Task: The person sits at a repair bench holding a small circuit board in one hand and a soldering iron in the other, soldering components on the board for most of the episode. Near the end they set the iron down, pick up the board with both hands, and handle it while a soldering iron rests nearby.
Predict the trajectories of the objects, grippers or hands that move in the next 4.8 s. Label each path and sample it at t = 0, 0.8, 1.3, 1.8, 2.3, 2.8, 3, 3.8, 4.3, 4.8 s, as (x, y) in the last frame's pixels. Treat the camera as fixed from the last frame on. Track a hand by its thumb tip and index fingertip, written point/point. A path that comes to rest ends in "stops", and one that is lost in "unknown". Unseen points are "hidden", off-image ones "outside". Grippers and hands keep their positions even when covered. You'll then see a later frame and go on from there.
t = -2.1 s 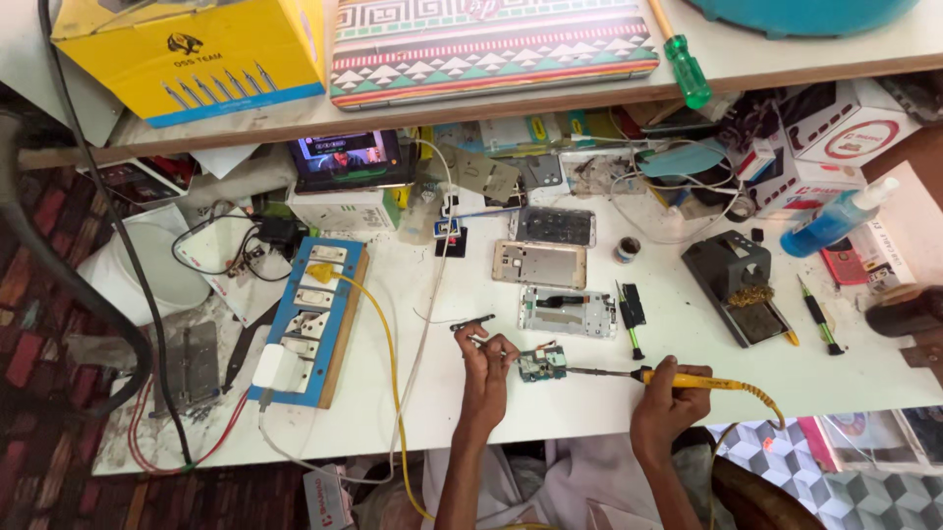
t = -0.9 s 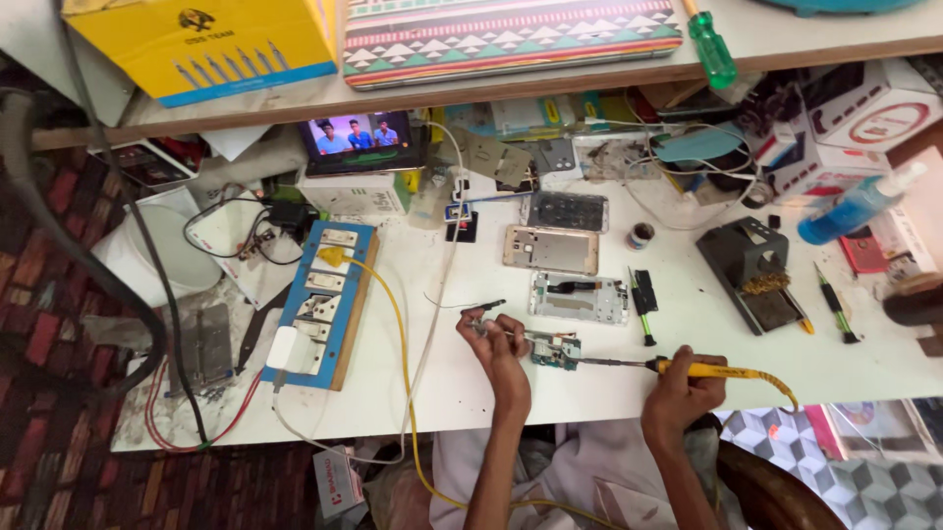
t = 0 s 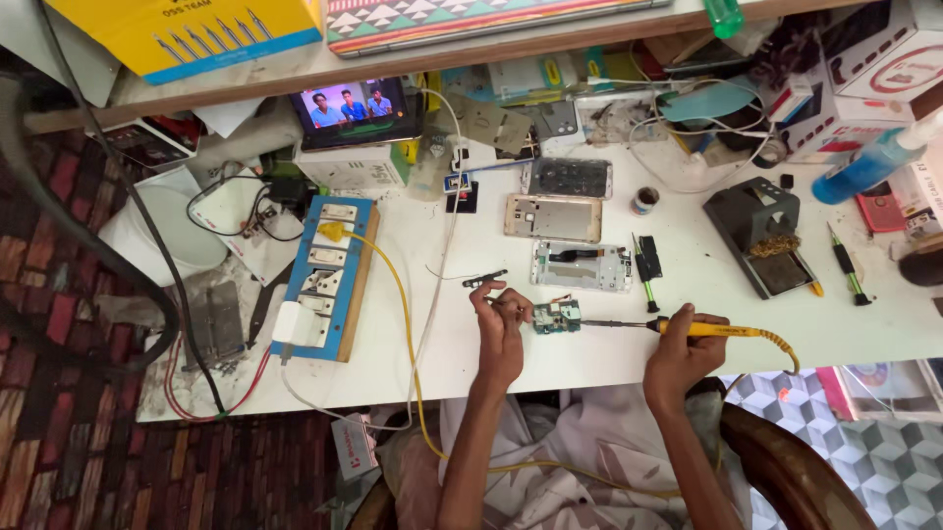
yellow soldering iron: (698, 328) (697, 330) (706, 327) (693, 324) (689, 330) (685, 331) (689, 334) (686, 343) (690, 337) (689, 320)
left hand: (511, 300)/(505, 287) (514, 306)/(512, 300) (518, 300)/(508, 292) (518, 306)/(506, 303) (512, 302)/(502, 296) (513, 301)/(504, 297) (513, 301)/(504, 298) (512, 314)/(502, 311) stops
right hand: (688, 307)/(684, 320) (685, 307)/(682, 319) (707, 304)/(703, 312) (689, 305)/(691, 313) (681, 309)/(687, 317) (673, 311)/(681, 321) (676, 312)/(681, 321) (677, 323)/(684, 334) (682, 319)/(686, 326) (682, 302)/(686, 311)

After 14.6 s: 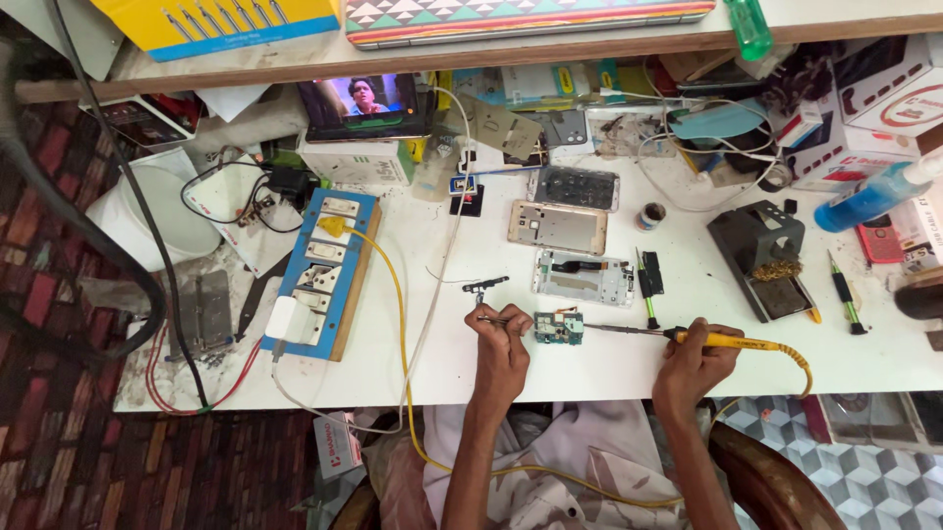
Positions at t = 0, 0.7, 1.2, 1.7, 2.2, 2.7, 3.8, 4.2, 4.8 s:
right hand: (701, 321)/(705, 329) (702, 319)/(704, 328) (701, 318)/(702, 327) (708, 327)/(711, 335) (696, 323)/(699, 331) (688, 323)/(690, 331) (688, 316)/(687, 325) stops

